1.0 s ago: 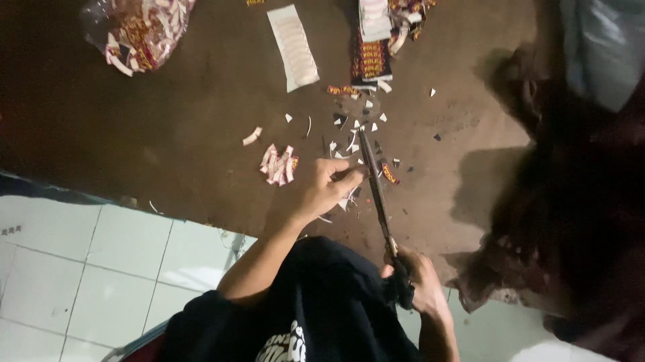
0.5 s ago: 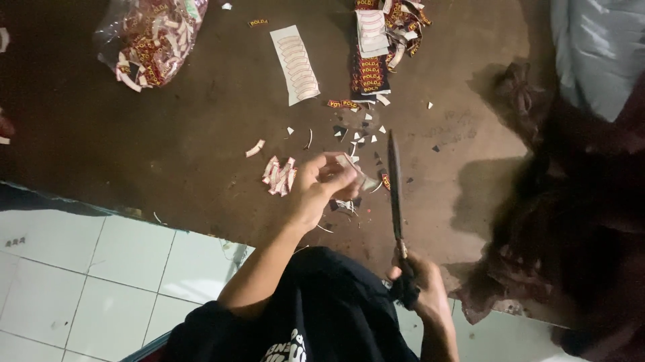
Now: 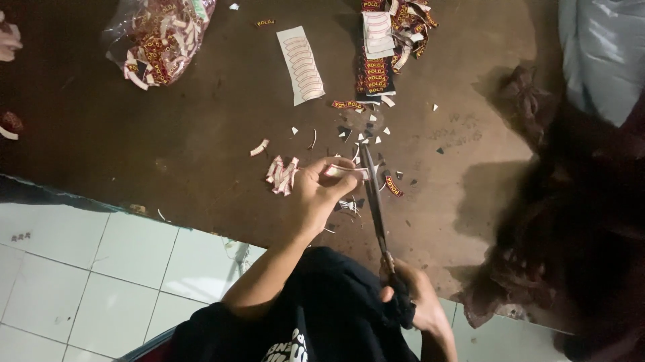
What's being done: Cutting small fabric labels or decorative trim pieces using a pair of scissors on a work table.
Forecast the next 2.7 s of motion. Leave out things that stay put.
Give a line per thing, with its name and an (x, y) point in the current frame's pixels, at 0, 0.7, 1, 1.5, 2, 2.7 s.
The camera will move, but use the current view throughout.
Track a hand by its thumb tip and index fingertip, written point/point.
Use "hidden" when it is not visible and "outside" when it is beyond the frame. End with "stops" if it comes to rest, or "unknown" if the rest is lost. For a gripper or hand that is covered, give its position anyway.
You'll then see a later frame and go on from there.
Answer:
large black-handled scissors: (382, 238) (380, 233) (380, 232) (386, 231) (372, 234) (371, 231)
small curved fabric label: (352, 171) (346, 171) (341, 171) (340, 162) (352, 155) (356, 156)
left hand: (359, 176)/(357, 166) (355, 181)/(357, 169) (357, 180)/(357, 169) (348, 174)/(339, 159) (341, 168)/(331, 155) (345, 172)/(318, 166)
right hand: (385, 289)/(388, 288) (379, 283)/(388, 286) (378, 278)/(389, 285) (379, 275)/(388, 285) (373, 287)/(382, 287) (369, 282)/(379, 283)

